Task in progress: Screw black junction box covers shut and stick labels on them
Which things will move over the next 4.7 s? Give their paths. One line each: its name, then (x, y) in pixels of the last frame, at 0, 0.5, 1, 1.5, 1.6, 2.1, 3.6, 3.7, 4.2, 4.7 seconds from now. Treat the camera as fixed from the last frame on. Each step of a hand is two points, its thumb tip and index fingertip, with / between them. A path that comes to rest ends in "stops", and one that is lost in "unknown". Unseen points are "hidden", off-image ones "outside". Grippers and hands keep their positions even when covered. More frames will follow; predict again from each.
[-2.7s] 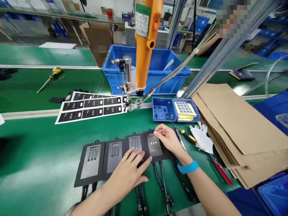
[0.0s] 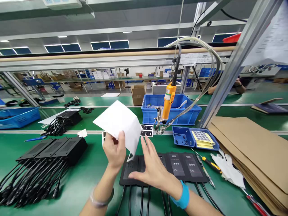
white backing sheet of black labels: (120, 125) (158, 163) (158, 200) (158, 211) (157, 209) (157, 209) (136, 205) (141, 207) (144, 215) (144, 215)
black panel label: hidden hidden (170, 201) (169, 161) (165, 164) (162, 166) (150, 157) stops
black panel label: hidden hidden (147, 199) (148, 213) (150, 209) (150, 209) (131, 209) (143, 190) (145, 166) (144, 166)
left hand: (121, 131)/(120, 131) (144, 189)/(151, 179) (149, 184)/(153, 183) (149, 187)/(157, 190) (147, 187)/(155, 182) (141, 194)/(156, 178) (131, 182)/(132, 182) (129, 185)/(133, 180) (124, 197)/(139, 183) (124, 196)/(139, 182)
right hand: (133, 173)/(140, 141) (169, 188)/(179, 152) (174, 190)/(172, 183) (170, 147)/(171, 150) (165, 149)/(166, 151) (162, 153)/(163, 155) (146, 195)/(142, 199) (151, 170)/(150, 174) (147, 155)/(149, 157) (147, 154)/(149, 157)

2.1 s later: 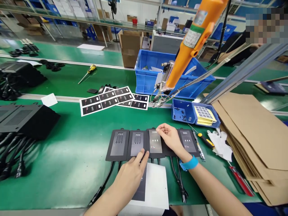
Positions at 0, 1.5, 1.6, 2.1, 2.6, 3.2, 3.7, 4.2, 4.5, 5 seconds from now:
white backing sheet of black labels: (148, 189) (124, 188) (130, 188) (133, 190) (133, 190) (133, 190) (133, 190) (133, 190) (129, 190) (118, 188)
black panel label: (141, 187) (115, 215) (134, 193) (136, 144) (136, 145) (135, 144) (135, 144) (135, 144) (131, 148) (131, 148)
left hand: (130, 169)/(147, 153) (118, 164)/(120, 160) (115, 165)/(121, 158) (110, 174)/(129, 159) (111, 174)/(128, 158) (112, 173)/(128, 159) (113, 173)/(130, 157) (112, 173)/(130, 158) (111, 170)/(120, 156) (106, 171)/(115, 156)
right hand: (157, 130)/(158, 131) (136, 200)/(131, 203) (146, 165)/(143, 169) (139, 132)/(140, 134) (138, 131)/(140, 134) (139, 132)/(140, 134) (138, 132)/(140, 134) (138, 135)/(139, 135) (135, 149)/(133, 139) outside/(120, 192)

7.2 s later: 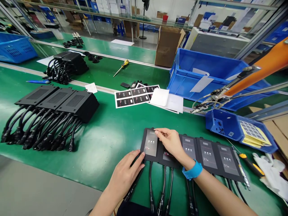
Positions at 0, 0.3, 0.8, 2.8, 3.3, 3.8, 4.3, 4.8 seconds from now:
white work glove: (273, 174) (273, 174) (273, 174) (282, 178) (197, 158) (195, 159) (148, 145) (258, 165)
right hand: (156, 131)/(153, 131) (155, 132)/(153, 130) (156, 132)/(152, 131) outside (198, 183)/(198, 152) (193, 185)/(198, 153) (149, 170)/(149, 140) outside/(265, 171)

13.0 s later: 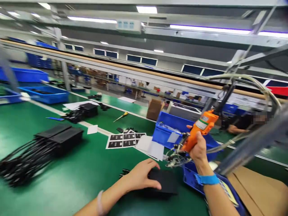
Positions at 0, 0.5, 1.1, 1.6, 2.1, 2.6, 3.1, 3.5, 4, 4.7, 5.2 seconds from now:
orange electric screwdriver: (199, 131) (209, 130) (208, 131) (225, 136) (229, 137) (228, 141) (250, 122) (200, 116) (191, 121) (202, 126) (213, 130)
black junction box with cables: (162, 190) (161, 183) stops
left hand: (162, 191)/(159, 170) (153, 192)/(159, 179) (153, 191)/(159, 179) (154, 191)/(159, 178) (155, 190)/(159, 178) (156, 191)/(158, 178) (156, 193)/(160, 177) (155, 194)/(161, 177) (155, 195)/(161, 178) (156, 191)/(159, 177) (157, 190)/(158, 172)
right hand: (197, 131)/(189, 128) (209, 130)/(193, 126) (203, 133)/(189, 132) (219, 139)/(200, 131) (224, 142)/(203, 132) (216, 148)/(200, 138) (235, 133)/(209, 124) (190, 122)/(177, 119) (178, 127)/(168, 128) unknown

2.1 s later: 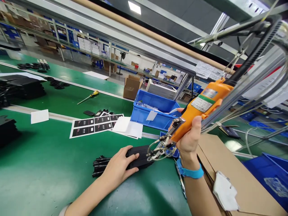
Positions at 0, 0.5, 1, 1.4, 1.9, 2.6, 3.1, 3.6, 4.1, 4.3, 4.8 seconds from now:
orange electric screwdriver: (199, 111) (197, 115) (220, 95) (179, 92) (169, 98) (180, 103) (188, 106) (191, 108) (223, 108) (217, 104) (197, 115)
black junction box with cables: (140, 156) (139, 156) (140, 156) (140, 157) (140, 157) (140, 156) (140, 156) (138, 156) (116, 143) stops
left hand: (134, 167)/(137, 156) (135, 168)/(137, 157) (135, 170)/(139, 155) (134, 171)/(139, 156) (134, 172)/(139, 156) (134, 169)/(137, 156) (136, 168)/(136, 152) (134, 168)/(136, 154) (113, 148)/(111, 139) (113, 149)/(115, 141) (133, 171)/(136, 156)
right hand: (201, 116)/(182, 109) (193, 123)/(178, 115) (219, 107)/(191, 98) (172, 98)/(156, 95) (158, 105)/(146, 107) unknown

